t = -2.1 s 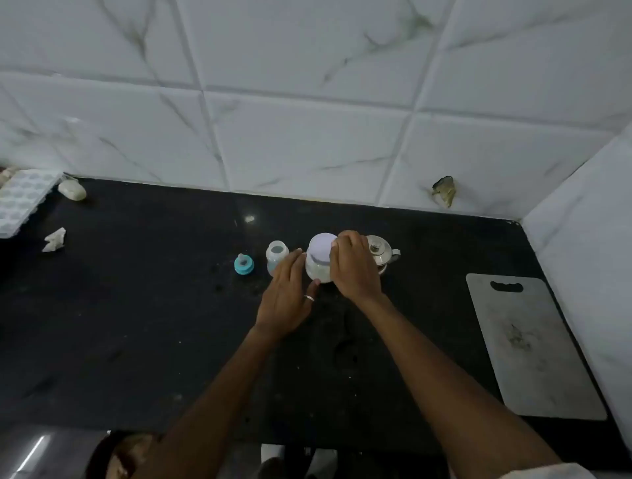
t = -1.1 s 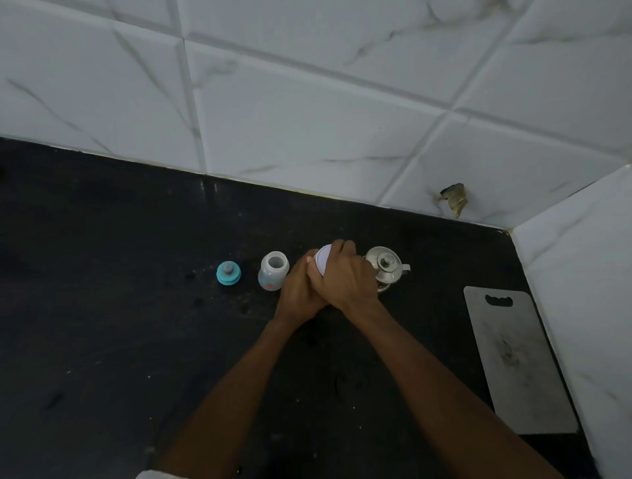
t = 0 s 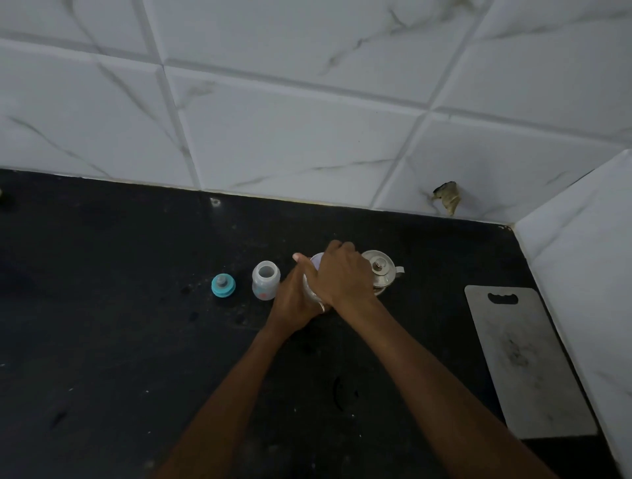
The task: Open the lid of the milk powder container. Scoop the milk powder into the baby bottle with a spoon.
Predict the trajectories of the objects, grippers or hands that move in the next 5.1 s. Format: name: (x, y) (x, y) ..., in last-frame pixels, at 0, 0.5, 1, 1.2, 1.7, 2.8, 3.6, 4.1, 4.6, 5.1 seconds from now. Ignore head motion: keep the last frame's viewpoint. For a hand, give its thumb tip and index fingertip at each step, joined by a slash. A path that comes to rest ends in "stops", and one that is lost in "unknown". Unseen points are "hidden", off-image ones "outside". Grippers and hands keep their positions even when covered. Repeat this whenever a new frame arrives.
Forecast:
round lavender lid: (320, 265) (319, 266) (321, 267) (320, 265) (319, 270) (369, 336) (372, 340) stops
clear milk powder jar: (310, 286) (311, 286) (312, 286) (312, 287) (309, 283) (324, 282) (326, 278) (330, 233) (324, 221) (317, 233)
pale green measuring scoop: hidden hidden hidden hidden hidden (334, 274) (335, 273) (346, 227) (335, 221) (327, 232)
left hand: (333, 295)/(317, 261) (330, 298)/(315, 262) (325, 303)/(315, 260) (324, 299)/(320, 277) (329, 296)/(314, 261) (338, 307)/(325, 264) (343, 306)/(326, 262) (357, 265)/(330, 206) (344, 256)/(315, 182) (332, 266)/(300, 198)
right hand: (300, 254)/(338, 248) (305, 269)/(328, 248) (308, 278)/(321, 244) (300, 258)/(334, 254) (314, 288)/(317, 248) (353, 341)/(378, 314) (361, 302)/(367, 287) (360, 224)/(349, 206) (360, 216)/(350, 201) (347, 259)/(349, 228)

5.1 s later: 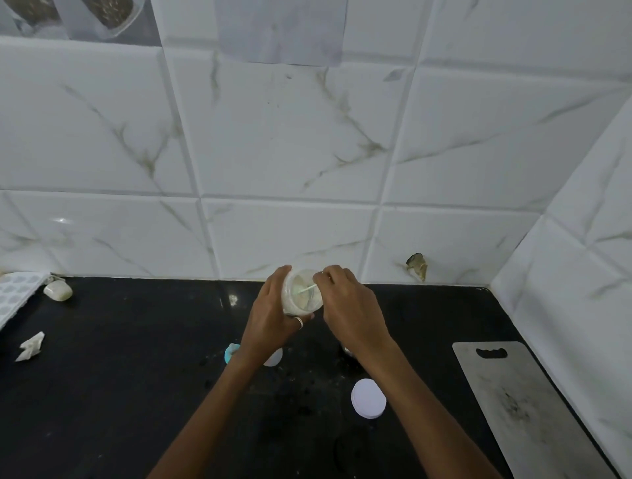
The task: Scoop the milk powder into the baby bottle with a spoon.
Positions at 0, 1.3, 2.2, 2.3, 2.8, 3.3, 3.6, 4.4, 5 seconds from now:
clear milk powder jar: (301, 293) (304, 299) (308, 301) (309, 301) (317, 313) (315, 329) (316, 332) (315, 337) (315, 337)
pale green measuring scoop: (306, 289) (308, 307) (326, 293) (331, 293) (348, 292) (357, 302) (357, 304) (321, 283) (319, 303)
left hand: (314, 318)/(288, 269) (310, 324)/(293, 272) (319, 324)/(296, 282) (323, 324)/(301, 286) (338, 332)/(319, 308) (337, 345)/(315, 322) (340, 348)/(301, 321) (289, 305)/(252, 284) (287, 363)/(259, 332)
right hand: (322, 309)/(320, 285) (319, 302)/(310, 297) (350, 296)/(346, 291) (355, 298)/(352, 292) (373, 302)/(368, 295) (378, 311)/(378, 303) (376, 312)/(376, 305) (341, 291)/(341, 286) (339, 312)/(337, 306)

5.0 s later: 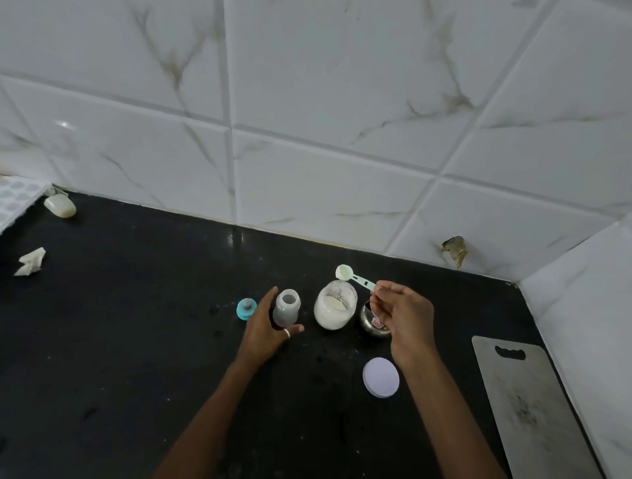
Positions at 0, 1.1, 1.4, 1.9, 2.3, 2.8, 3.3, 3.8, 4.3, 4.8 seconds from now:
pale green measuring scoop: (355, 278) (417, 194) (442, 154) (419, 183) (412, 179) (385, 172) (379, 170) (380, 177) (395, 161) (411, 198)
translucent baby bottle: (286, 308) (309, 219) (324, 203) (326, 203) (325, 200) (318, 200) (318, 199) (316, 204) (315, 207) (309, 224)
left hand: (305, 331)/(276, 291) (329, 234)/(307, 190) (349, 221)/(324, 169) (354, 224)/(319, 167) (351, 220)/(313, 167) (343, 217)/(304, 167) (345, 219)/(308, 170) (340, 221)/(305, 173) (338, 223)/(304, 178) (332, 240)/(305, 200)
right hand: (376, 293)/(376, 285) (423, 209)/(420, 200) (446, 162)/(438, 161) (422, 171)/(417, 167) (406, 176)/(399, 168) (411, 207)/(384, 188) (403, 209)/(380, 187) (412, 211)/(380, 190) (402, 195)/(395, 176) (414, 216)/(417, 206)

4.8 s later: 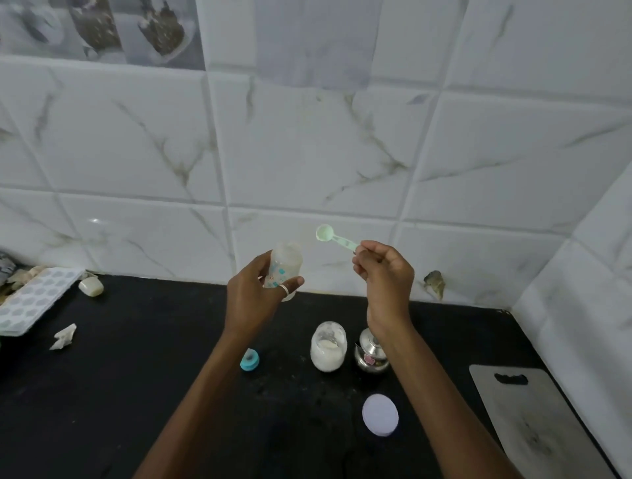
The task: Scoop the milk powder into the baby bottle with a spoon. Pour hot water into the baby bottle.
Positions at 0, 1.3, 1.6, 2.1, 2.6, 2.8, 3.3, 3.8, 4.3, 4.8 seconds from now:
pale green measuring scoop: (336, 238) (323, 338) (337, 336) (333, 341) stops
translucent baby bottle: (283, 270) (289, 335) (292, 335) (312, 333) (339, 329) (345, 330) (343, 338) (337, 334) (325, 296) (305, 256)
small steel kettle: (372, 352) (372, 352) (372, 352) (372, 352) (372, 352) (372, 352) (378, 350) (381, 339) (387, 269) (371, 226)
left hand: (300, 280)/(279, 252) (302, 348)/(287, 323) (304, 348)/(288, 322) (325, 348)/(310, 319) (350, 346)/(334, 315) (357, 347)/(340, 317) (355, 357)/(338, 325) (349, 352)/(332, 320) (339, 308)/(324, 277) (322, 264)/(301, 231)
right hand: (360, 253)/(362, 246) (332, 336)/(324, 334) (349, 328)/(338, 324) (394, 316)/(389, 317) (405, 330)/(395, 344) (399, 330)/(396, 353) (391, 330)/(401, 354) (397, 314)/(394, 337) (407, 234)/(413, 254) (395, 191)/(406, 208)

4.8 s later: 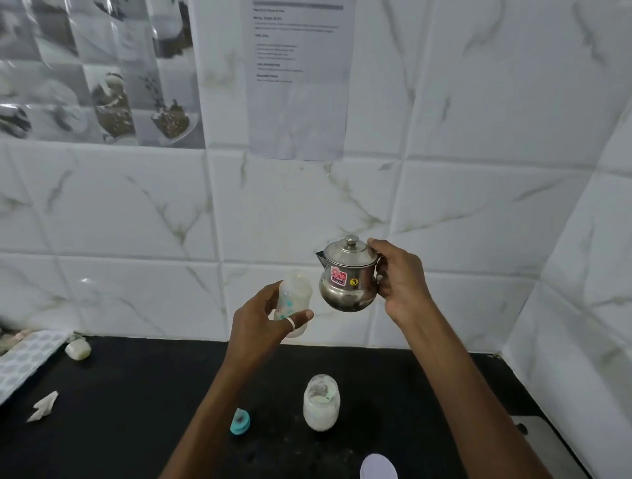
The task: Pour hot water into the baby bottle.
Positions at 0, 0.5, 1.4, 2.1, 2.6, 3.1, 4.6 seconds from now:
translucent baby bottle: (292, 305) (288, 305) (282, 311) (280, 308) (279, 307) (279, 306) (275, 305)
small steel kettle: (349, 276) (339, 275) (328, 275) (327, 269) (324, 264) (322, 257) (320, 244)
left hand: (307, 313)/(289, 283) (302, 314)/(281, 282) (297, 324)/(276, 290) (295, 318)/(273, 287) (294, 317)/(270, 286) stops
right hand: (368, 244)/(378, 259) (350, 238)/(358, 247) (325, 237)/(353, 241) (320, 233)/(350, 233) (314, 229)/(339, 227) (312, 223)/(335, 221) (308, 214)/(330, 206)

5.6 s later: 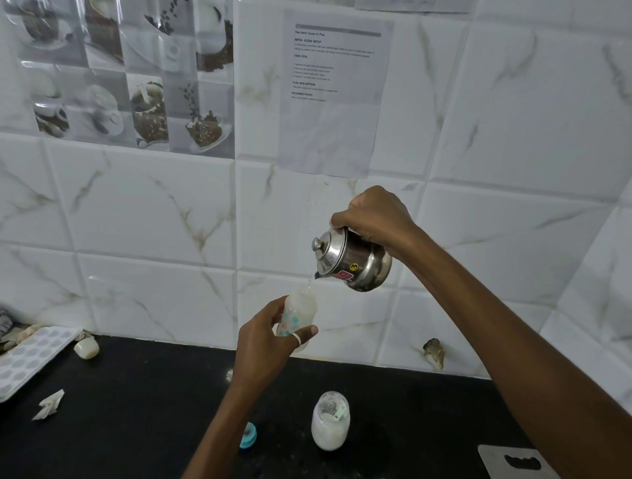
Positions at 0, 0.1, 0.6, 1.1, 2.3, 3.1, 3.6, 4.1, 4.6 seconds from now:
translucent baby bottle: (297, 316) (297, 316) (298, 317) (298, 317) (299, 309) (314, 299) (333, 313) (344, 360) (340, 386)
small steel kettle: (354, 259) (353, 260) (352, 263) (351, 264) (352, 281) (372, 293) (389, 324) (392, 387) (382, 423)
left hand: (312, 328)/(290, 296) (312, 328)/(290, 296) (312, 329)/(290, 297) (312, 328)/(291, 297) (316, 319)/(294, 290) (329, 305)/(308, 277) (349, 320)/(329, 294) (359, 371)/(340, 347) (354, 400)/(336, 373)
right hand: (338, 227)/(366, 221) (338, 227)/(366, 221) (337, 231)/(363, 224) (335, 232)/(361, 226) (353, 243)/(369, 250) (390, 265)/(400, 277) (404, 296)/(413, 309) (405, 367)/(404, 375) (393, 404)/(392, 414)

